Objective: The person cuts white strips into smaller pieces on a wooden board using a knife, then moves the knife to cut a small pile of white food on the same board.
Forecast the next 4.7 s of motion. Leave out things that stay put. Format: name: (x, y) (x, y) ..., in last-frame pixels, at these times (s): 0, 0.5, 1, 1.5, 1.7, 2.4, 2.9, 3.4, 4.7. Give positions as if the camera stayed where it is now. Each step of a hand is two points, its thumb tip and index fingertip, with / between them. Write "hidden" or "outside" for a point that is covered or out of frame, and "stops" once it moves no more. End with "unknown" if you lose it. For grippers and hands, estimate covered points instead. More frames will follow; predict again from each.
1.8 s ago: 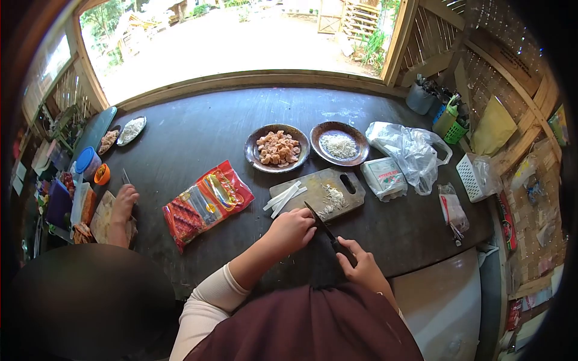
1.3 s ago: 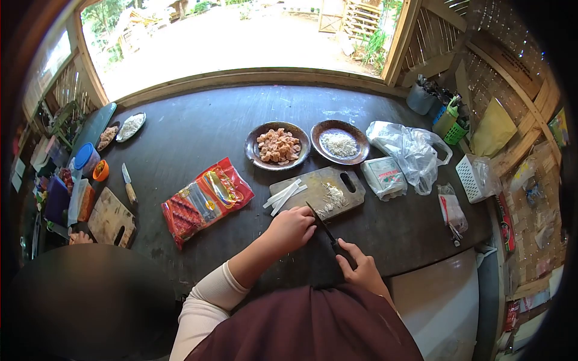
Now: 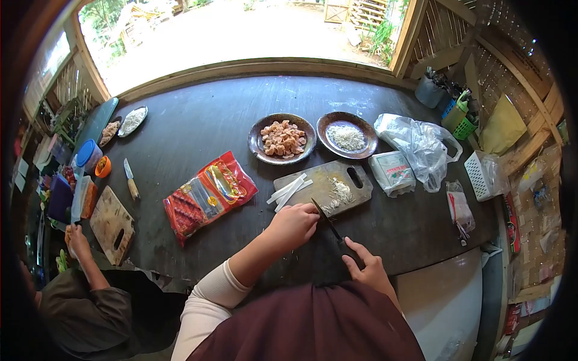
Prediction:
right hand: (345, 259)/(348, 240) (345, 251)/(346, 234) (344, 248)/(344, 229) (344, 252)/(344, 233) (344, 253)/(344, 235) (346, 255)/(346, 236) (339, 243)/(340, 225) (341, 250)/(341, 232) (342, 252)/(343, 233)

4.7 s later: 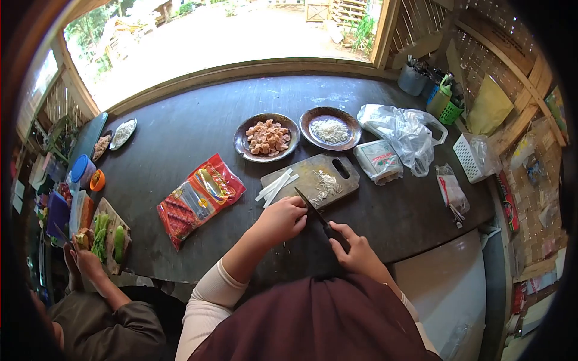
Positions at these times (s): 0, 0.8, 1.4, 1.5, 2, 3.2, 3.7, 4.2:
black kitchen knife: (322, 220) (319, 214) (317, 212) (317, 211) (316, 211) (314, 210) (318, 214) (323, 220)
right hand: (332, 242)/(332, 223) (333, 235)/(333, 218) (330, 233)/(328, 217) (329, 232)/(328, 216) (331, 231)/(330, 216) (325, 231)/(323, 213) (332, 236)/(330, 219) (337, 242)/(334, 225)

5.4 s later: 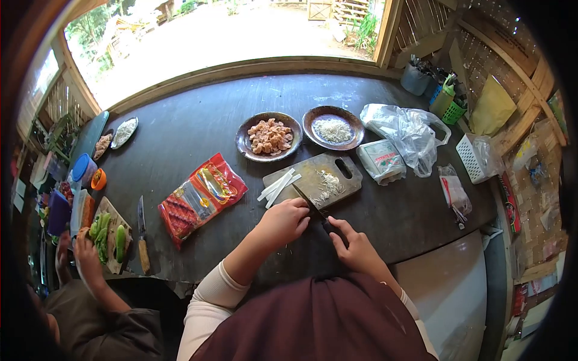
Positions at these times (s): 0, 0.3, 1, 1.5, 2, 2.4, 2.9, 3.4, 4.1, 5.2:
black kitchen knife: (320, 215) (320, 215) (320, 214) (322, 217) (321, 207) (318, 216) (314, 212) (317, 209) (323, 218) (330, 223)
right hand: (333, 236)/(331, 218) (332, 236)/(330, 218) (333, 234)/(330, 217) (336, 237)/(334, 221) (330, 229)/(330, 212) (330, 235)/(328, 217) (326, 229)/(324, 212) (328, 228)/(326, 211) (339, 240)/(337, 225) (344, 245)/(342, 228)

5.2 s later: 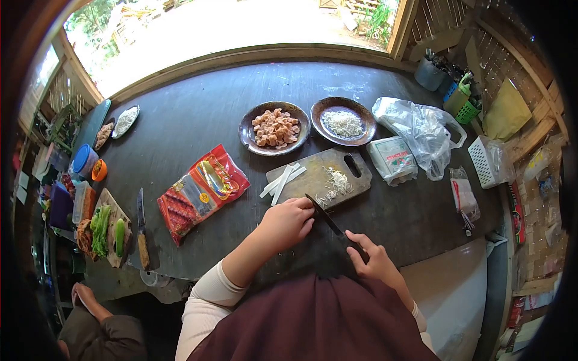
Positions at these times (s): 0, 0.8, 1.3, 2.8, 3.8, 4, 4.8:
black kitchen knife: (335, 227) (330, 225) (326, 218) (323, 217) (327, 221) (324, 217) (326, 210)
right hand: (349, 251)/(347, 232) (345, 248)/(345, 229) (340, 242)/(340, 225) (338, 241)/(337, 225) (339, 246)/(339, 231) (336, 242)/(337, 227) (334, 237)/(336, 223)

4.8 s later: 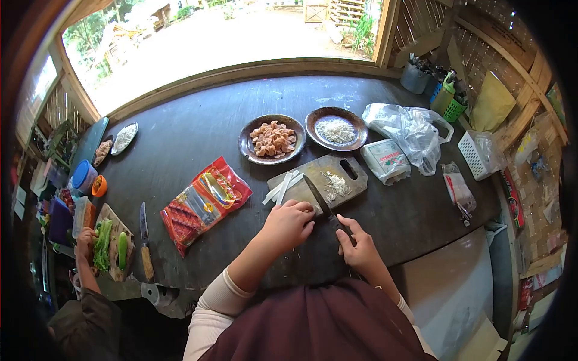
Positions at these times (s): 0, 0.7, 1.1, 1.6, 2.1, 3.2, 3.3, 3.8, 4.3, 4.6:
black kitchen knife: (327, 210) (325, 217) (325, 216) (323, 211) (327, 220) (346, 203) (346, 202) (350, 191) stops
white food strip: (284, 189) (284, 189) (284, 189) (284, 189) hidden (292, 183) (292, 185) (296, 185) (313, 189) (316, 187)
left hand: (311, 226)/(312, 217) (312, 227)/(311, 216) (312, 227)/(311, 216) (308, 226)/(310, 218) (308, 221)/(307, 217) (284, 192)/(281, 187) (284, 192)/(282, 186) (291, 195)/(294, 187) (303, 206)/(314, 193) (304, 209)/(317, 193)
right hand: (337, 235)/(338, 222) (338, 237)/(338, 221) (339, 239)/(338, 224) (337, 235)/(338, 221) (341, 239)/(340, 227) (373, 210)/(360, 201) (373, 211)/(361, 201) (375, 202)/(364, 192) stops

